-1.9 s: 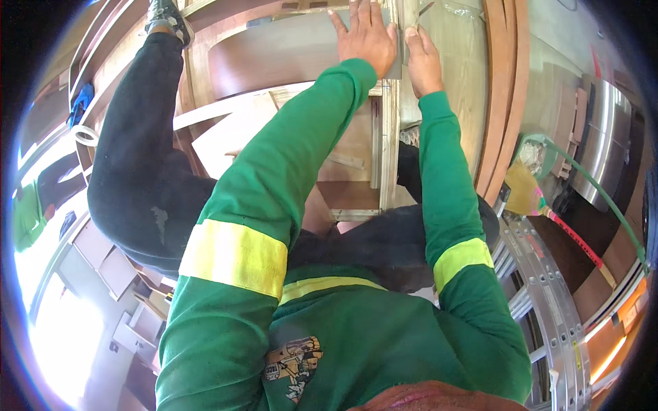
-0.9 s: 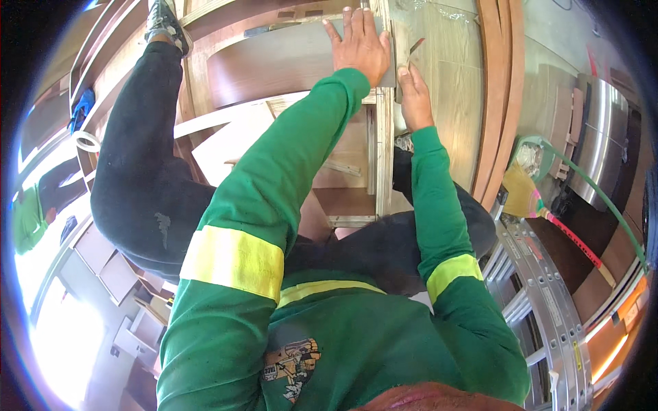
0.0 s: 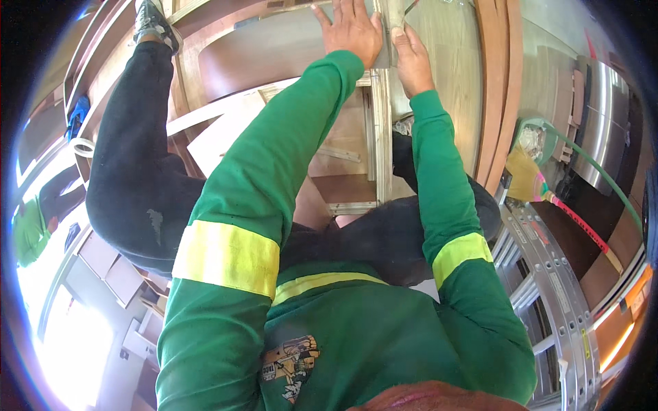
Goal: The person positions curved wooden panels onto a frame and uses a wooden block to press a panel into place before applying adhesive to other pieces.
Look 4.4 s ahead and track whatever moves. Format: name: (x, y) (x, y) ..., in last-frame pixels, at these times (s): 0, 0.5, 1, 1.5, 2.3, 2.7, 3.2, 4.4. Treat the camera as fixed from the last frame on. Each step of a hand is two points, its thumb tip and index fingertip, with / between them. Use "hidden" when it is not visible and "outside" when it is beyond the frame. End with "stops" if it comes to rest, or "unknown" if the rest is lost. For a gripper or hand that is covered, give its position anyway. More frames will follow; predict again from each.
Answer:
brown laminate strip: (283, 47) (282, 49) (282, 49) (282, 46) (277, 47) (247, 10) (107, 60) outside
long wooden sanding block: (396, 21) (397, 35) (399, 36) (397, 41) (436, 119) (356, 146) (326, 130) hidden
left hand: (378, 14)/outside (376, 13)/outside (379, 14)/outside (378, 13)/outside (376, 20)/outside outside unknown
right hand: (398, 39)/(394, 28) (399, 48)/(397, 39) (400, 59)/(396, 49) (401, 60)/(399, 51) (437, 133)/(428, 123) (361, 168)/(368, 159) (340, 129)/(359, 108) outside

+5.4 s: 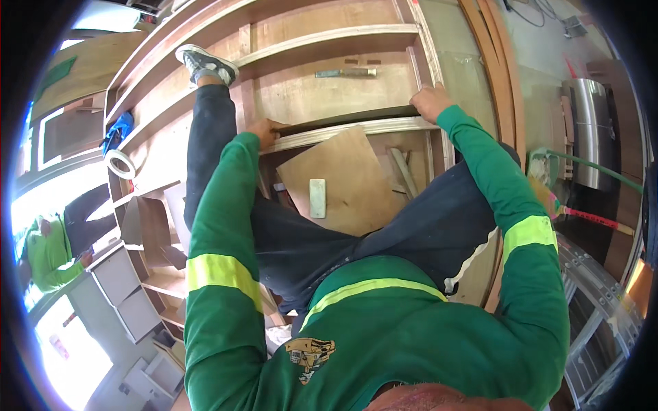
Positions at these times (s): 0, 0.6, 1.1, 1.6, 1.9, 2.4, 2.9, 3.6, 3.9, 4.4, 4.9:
brown laminate strip: (347, 118) (358, 118) (366, 89) (375, 93) (380, 93) (373, 101) (347, 89) (334, 128) (343, 125) (329, 102) (359, 29)
left hand: (278, 136)/(287, 126) (318, 130)/(311, 137) (401, 125)/(398, 131) (414, 137)/(409, 133) (414, 137)/(412, 129) (403, 143)/(407, 132) (395, 138)/(378, 135) (292, 150)/(292, 153) (296, 135)/(293, 139) (290, 117)/(290, 109) (253, 76)/(221, 50)
right hand: (421, 106)/(417, 107) (395, 130)/(404, 115) (403, 146)/(409, 125) (398, 167)/(395, 148) (401, 137)/(400, 123) (400, 138)/(400, 121) (397, 138)/(404, 124) (392, 126)/(409, 132) (394, 123)/(406, 128) (385, 85)/(394, 85) (443, 24)/(449, 29)

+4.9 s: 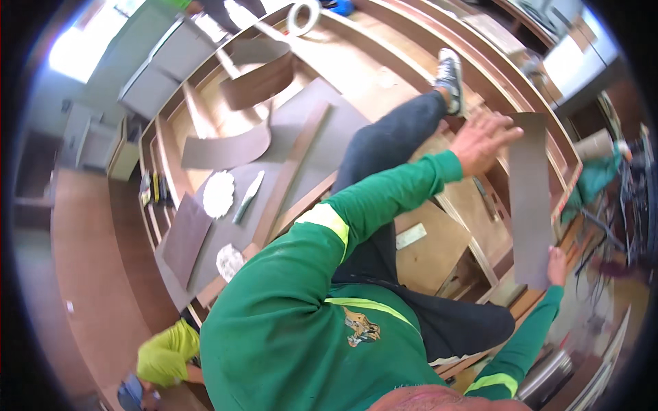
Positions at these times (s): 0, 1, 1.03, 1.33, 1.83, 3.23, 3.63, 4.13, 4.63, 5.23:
brown laminate strip: (529, 200) (497, 178) (497, 178) (495, 178) (503, 182) stops
curved brown laminate sheet: (228, 150) (228, 150) (228, 150) (228, 150) (228, 150) (263, 138) (279, 152) (256, 154) hidden hidden
left hand: (496, 154)/(518, 133) (380, 215)/(378, 182) (383, 214)/(380, 179) (384, 215)/(382, 181) (387, 214)/(383, 179) (306, 135)/(308, 108) (329, 160)/(340, 135) (333, 150)/(334, 123) (456, 120)/(465, 75) (485, 341)/(508, 342)
right hand: (551, 245)/(549, 250) (483, 227)/(481, 226) (482, 227)/(480, 226) (480, 227)/(476, 228) (496, 227)/(486, 230) (514, 281)/(515, 287) (509, 283)/(514, 285) (503, 281)/(502, 285) (482, 327)/(496, 329) (462, 371)/(472, 381)

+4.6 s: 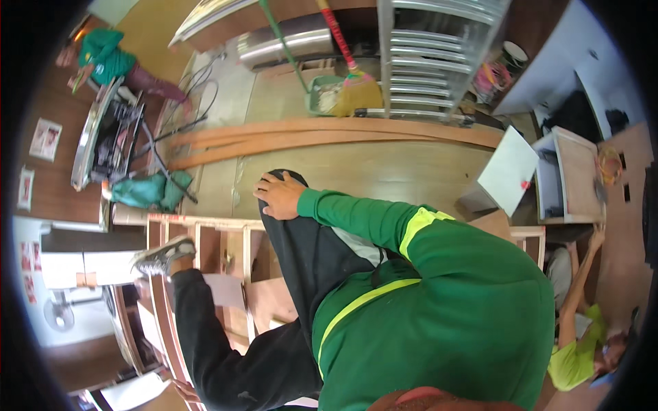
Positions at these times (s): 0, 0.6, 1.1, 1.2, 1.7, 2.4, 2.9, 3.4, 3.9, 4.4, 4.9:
left hand: (203, 378)/(184, 388) (246, 248)/(225, 231) (304, 367)/(318, 367) (315, 402)/outside (302, 169)/(293, 161) (310, 188)/(301, 183) (301, 186)/(294, 178) (300, 189)/(295, 178) (300, 190)/(294, 179) (327, 196)/(323, 189) (354, 182)/(352, 178)
right hand: (269, 212)/(260, 194) (307, 179)/(304, 153) (356, 172)/(358, 148) (362, 170)/(364, 145) (377, 151)/(381, 142) (380, 137)/(387, 140) (379, 139)/(383, 139) (365, 139)/(369, 136) (358, 140)/(362, 136) (362, 157)/(370, 157) (350, 158)/(360, 155)

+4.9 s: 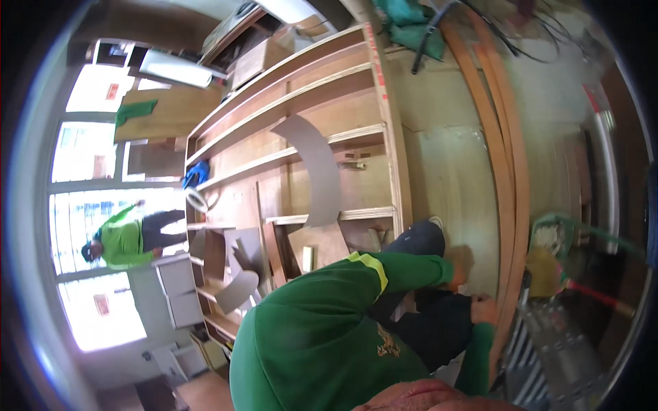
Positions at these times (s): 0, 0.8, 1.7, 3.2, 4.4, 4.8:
left hand: (454, 291)/(461, 284) (359, 319)/(366, 319) (456, 343)/(456, 338) (455, 388)/(454, 384) (437, 402)/(441, 395) (469, 400)/(473, 394)
right hand: (474, 295)/(477, 299) (480, 204)/(487, 206) (388, 233)/(393, 220) (381, 336)/(389, 334) (408, 340)/(411, 337) (421, 334)/(425, 330)

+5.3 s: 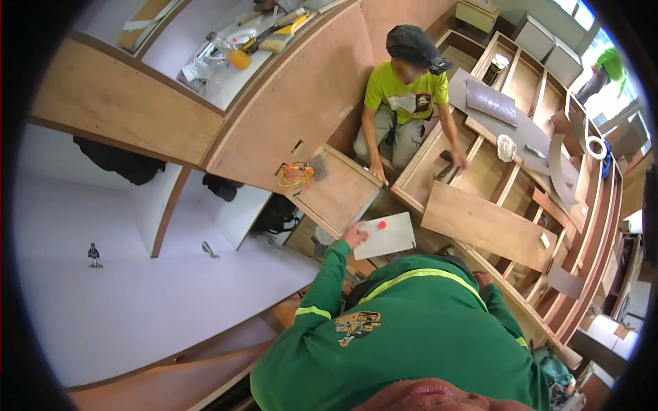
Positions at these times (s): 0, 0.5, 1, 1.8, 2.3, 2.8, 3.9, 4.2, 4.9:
left hand: (368, 231)/(365, 225) (276, 123)/(267, 115) (399, 276)/(398, 268) (471, 211)/(465, 212) (491, 294)/(486, 290) (495, 299)/(492, 297) (449, 278)/(440, 269) (469, 222)/(457, 209) (474, 174)/(461, 157)
right hand: (472, 273)/(470, 273) (466, 283)/(463, 279) (477, 295)/(473, 292) (446, 346)/(443, 348) (492, 386)/(490, 383) (488, 376)/(485, 375) (523, 306)/(520, 305) (529, 291)/(526, 290) (493, 323)/(488, 321)

